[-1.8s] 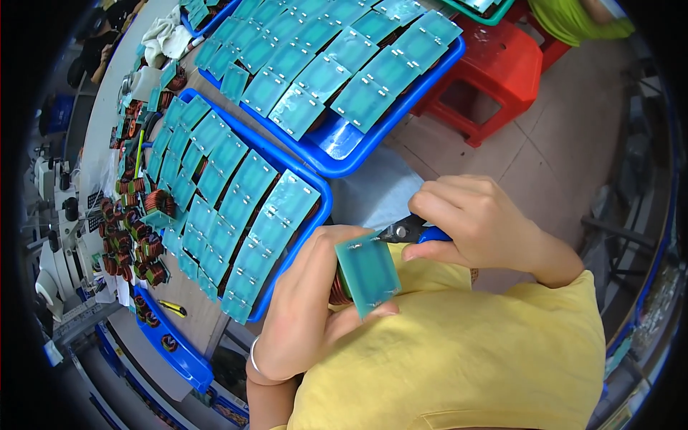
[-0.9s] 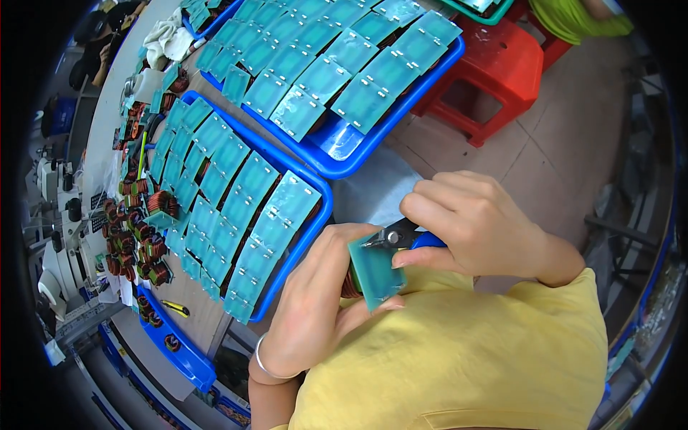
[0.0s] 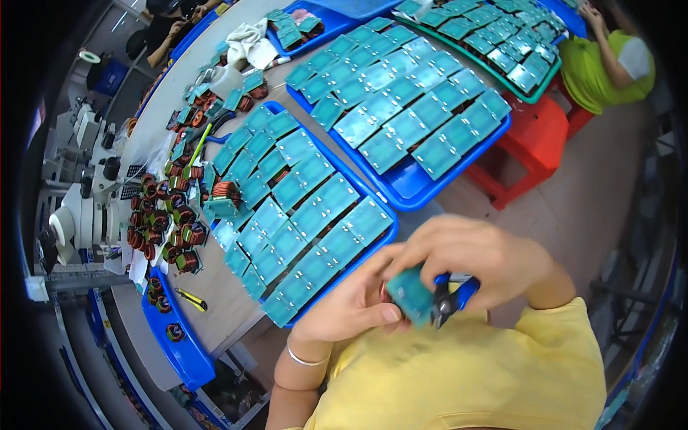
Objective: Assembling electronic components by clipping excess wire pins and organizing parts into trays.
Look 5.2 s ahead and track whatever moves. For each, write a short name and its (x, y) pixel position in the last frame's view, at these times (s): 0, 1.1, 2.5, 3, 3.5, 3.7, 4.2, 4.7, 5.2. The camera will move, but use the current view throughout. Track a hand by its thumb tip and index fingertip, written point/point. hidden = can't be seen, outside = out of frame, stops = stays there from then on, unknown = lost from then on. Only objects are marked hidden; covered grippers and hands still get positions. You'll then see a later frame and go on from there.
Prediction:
blue-handled flush cutters: (447, 302) (407, 179) (425, 214) (411, 264) (419, 278) (419, 278) (464, 243) (448, 257) (464, 260)
copper coil on teal board: (409, 296) (306, 223) (339, 231) (357, 256) (371, 264) (373, 265) (378, 273) (395, 300) (412, 304)
left hand: (403, 320)/(410, 247) (313, 257)/(291, 195) (353, 255)/(352, 206) (393, 291)/(356, 221) (408, 301)/(366, 224) (409, 302)/(369, 225) (403, 317)/(389, 240) (428, 348)/(404, 253) (444, 346)/(424, 257)
right hand: (440, 306)/(435, 279) (389, 212)/(376, 196) (423, 240)/(413, 186) (419, 288)/(416, 229) (432, 298)/(429, 242) (432, 296)/(428, 243) (454, 272)/(459, 219) (452, 281)/(460, 226) (463, 292)/(478, 224)

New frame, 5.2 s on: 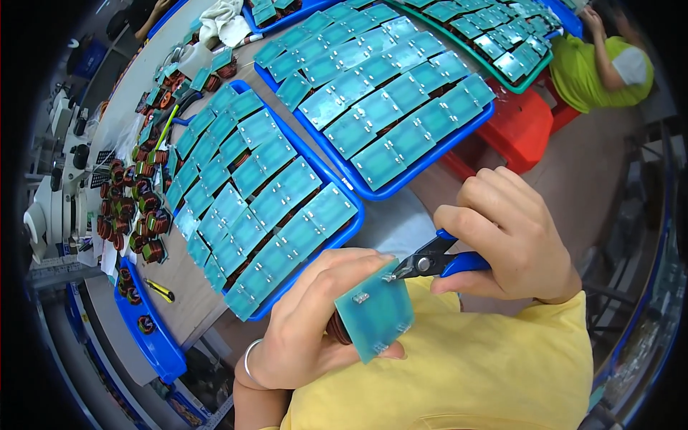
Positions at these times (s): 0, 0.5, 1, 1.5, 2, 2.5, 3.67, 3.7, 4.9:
blue-handled flush cutters: (432, 261) (443, 258) (420, 270) (468, 244) (447, 252) (411, 222) (477, 107) (477, 106) (439, 32)
copper coil on teal board: (372, 310) (392, 305) (402, 265) (411, 255) (405, 271) (371, 232) (434, 69) (433, 71) (402, 34)
left hand: (408, 353)/(385, 259) (423, 339)/(408, 259) (421, 255)/(407, 273) (428, 266)/(430, 258) (407, 290)/(418, 255) (391, 268)/(363, 202) (341, 126)/(301, 87) (342, 128)/(304, 87) (202, 171)/(185, 146)
right hand: (430, 296)/(450, 221) (442, 287)/(457, 228) (424, 271)/(432, 286) (446, 258)/(455, 248) (426, 290)/(432, 251) (388, 261)/(391, 212) (469, 61)/(437, 61) (464, 63)/(432, 61) (412, 45)/(428, 25)

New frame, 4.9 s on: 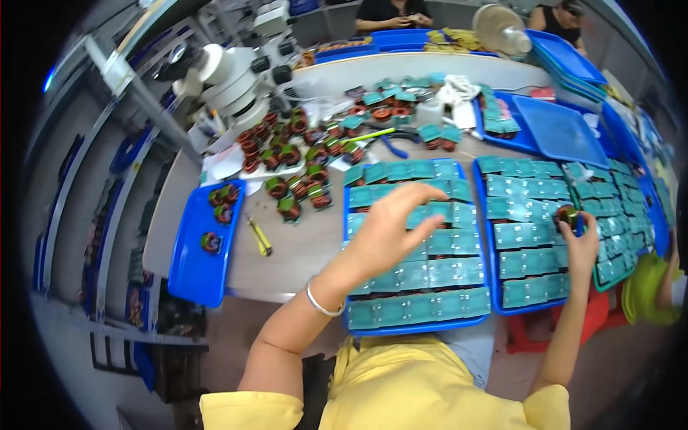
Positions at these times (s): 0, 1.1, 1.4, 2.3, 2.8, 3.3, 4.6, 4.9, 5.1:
blue-handled flush cutters: (581, 224) (557, 273) (547, 291) (595, 153) (571, 133) (549, 116) hidden (517, 388) (359, 425)
scuffed light blue tray: (559, 131) (559, 131) (559, 131) (559, 131) (554, 129) (560, 106) (585, 154) (294, 279) (233, 375)
yellow utility knife: (259, 235) (259, 235) (259, 235) (259, 235) (259, 235) (259, 235) (249, 224) (232, 232) (180, 261)
left hand: (435, 220)/(436, 194) (308, 212)/(309, 191) (307, 216)/(301, 186) (310, 269)/(294, 248) (309, 283)/(298, 268) (308, 282)/(302, 270) (268, 240)/(250, 227) (242, 247)/(231, 241) (187, 269)/(178, 267)
right hand: (563, 224)/(577, 214) (545, 273)/(546, 262) (537, 294)/(539, 282) (586, 155)/(588, 153) (526, 154)/(530, 144) (560, 130)/(561, 126) (628, 318)/(636, 294) (471, 392)/(474, 379) (363, 424)/(321, 416)

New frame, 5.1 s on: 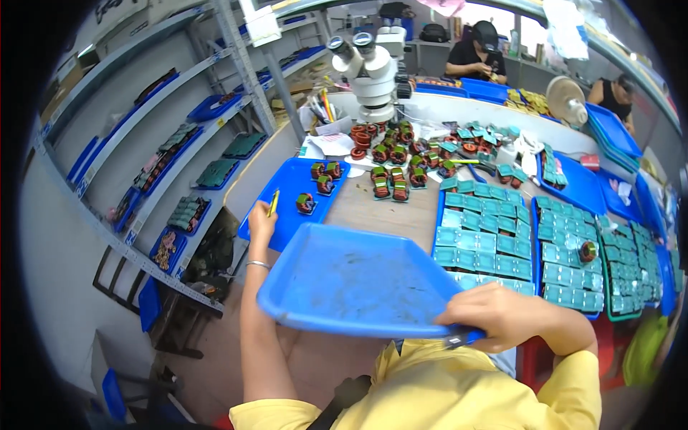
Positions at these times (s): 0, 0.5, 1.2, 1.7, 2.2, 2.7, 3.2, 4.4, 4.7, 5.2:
blue-handled flush cutters: (464, 338) (369, 338) (406, 190) (399, 172) (386, 181) (380, 205) (382, 177) (392, 217) (395, 173) (415, 173)
scuffed light blue tray: (360, 282) (367, 260) (371, 272) (383, 267) (377, 266) (380, 270) (372, 269) (372, 258) (378, 248) (379, 243)
green-taped copper coil: (400, 191) (400, 191) (405, 189) (416, 218) stops
green-taped copper coil: (381, 189) (381, 189) (381, 189) (393, 182) (383, 184) (380, 225) (361, 199) stops
green-taped copper coil: (378, 174) (378, 174) (378, 174) (378, 174) (378, 174) (378, 174) (383, 175) (377, 216) (382, 202) (382, 202)
left hand: (274, 213)/(266, 209) (265, 308)/(287, 293) (339, 325)/(331, 314) (360, 315)/(355, 307) (354, 314)/(347, 309) (356, 319)/(349, 314) (346, 326)/(336, 316) (343, 308)/(339, 298) (349, 291)/(349, 284) (352, 305)/(357, 315)
right hand: (461, 343)/(440, 323) (388, 337)/(384, 325) (414, 192)/(405, 181) (401, 177)/(392, 165) (395, 184)/(383, 174) (380, 212)/(372, 201) (388, 180)/(381, 172) (399, 224)/(385, 207) (402, 186)/(395, 173) (419, 180)/(414, 167)

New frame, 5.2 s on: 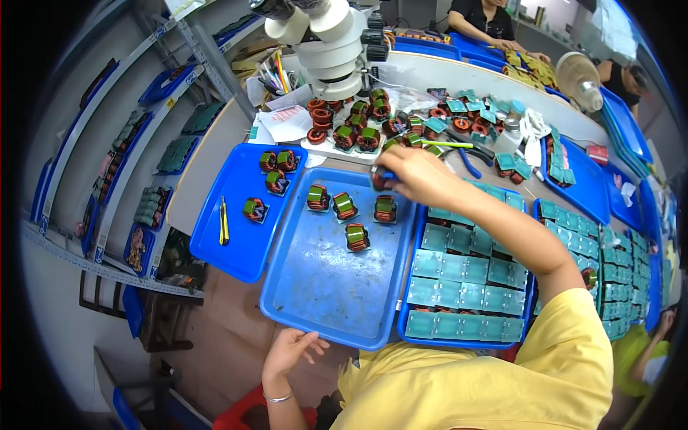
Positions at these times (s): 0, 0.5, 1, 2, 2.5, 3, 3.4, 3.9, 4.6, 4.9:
blue-handled flush cutters: (384, 175) (389, 236) (425, 158) (393, 212) (389, 242) (411, 118) (389, 123) (344, 227) (409, 117) (406, 120)
green-taped copper coil: (382, 178) (388, 227) stops
green-taped copper coil: (394, 148) (394, 148) (400, 150) (305, 221) (317, 221) stops
green-taped copper coil: hidden (416, 142) (417, 145) (363, 191) (348, 269) stops
green-taped copper coil: (368, 140) (368, 140) (368, 140) (368, 140) (368, 140) (365, 142) (358, 144) (300, 239) (315, 263) (318, 264)
green-taped copper coil: hidden (399, 125) (399, 125) (399, 125) (399, 125) (398, 124) (375, 164) (336, 232) (345, 244) (345, 244)
left hand: (316, 333)/(323, 341) (315, 341)/(315, 349) (399, 168)/(399, 148) (305, 229)/(299, 212) (346, 172)/(341, 143) (364, 149)/(359, 131) (358, 155)/(345, 138) (300, 251)/(293, 230) (308, 278)/(309, 248) (335, 192)/(329, 176)
right hand: (390, 184)/(383, 167) (403, 228)/(387, 223) (432, 162)/(407, 141) (404, 214)/(365, 197) (370, 281)/(348, 277) (410, 129)/(407, 115) (388, 135)/(396, 118) (350, 247)/(326, 221) (420, 128)/(412, 113) (420, 139)/(413, 119)

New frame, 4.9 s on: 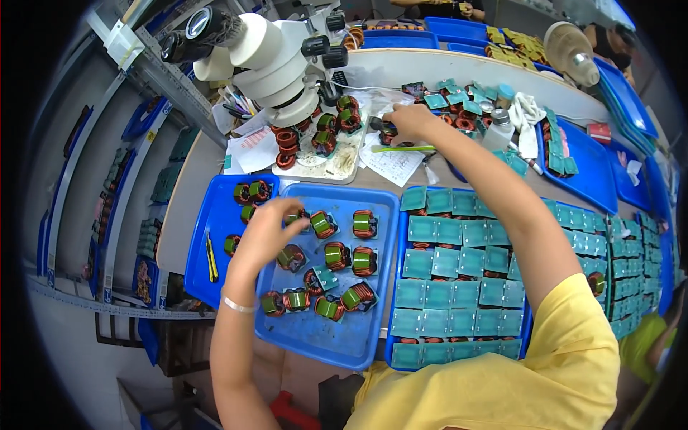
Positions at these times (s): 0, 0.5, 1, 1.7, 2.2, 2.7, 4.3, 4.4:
blue-handled flush cutters: (381, 125) (381, 124) (381, 124) (388, 133) (339, 210) (349, 127) (336, 276) (336, 279)
green-taped copper coil: (389, 134) (389, 132) (389, 129) (375, 145) (336, 228) (343, 225) stops
green-taped copper coil: (324, 142) (324, 142) (327, 132) (303, 193) (283, 252) (299, 264) (295, 270) (295, 270)
green-taped copper coil: (348, 119) (348, 119) (348, 119) (348, 119) (348, 119) (345, 107) (313, 258) (311, 258)
left hand: (305, 225)/(298, 207) (363, 156)/(359, 144) (332, 148)/(323, 129) (328, 131)/(321, 115) (286, 257)/(281, 235) (309, 278)/(301, 251) (249, 139)/(249, 134) (249, 136)/(249, 130)
right hand: (399, 143)/(389, 122) (393, 148)/(396, 120) (383, 142)/(397, 124) (385, 156)/(388, 131) (350, 231)/(331, 209) (353, 138)/(339, 121) (347, 274)/(335, 265) (347, 274)/(336, 266)

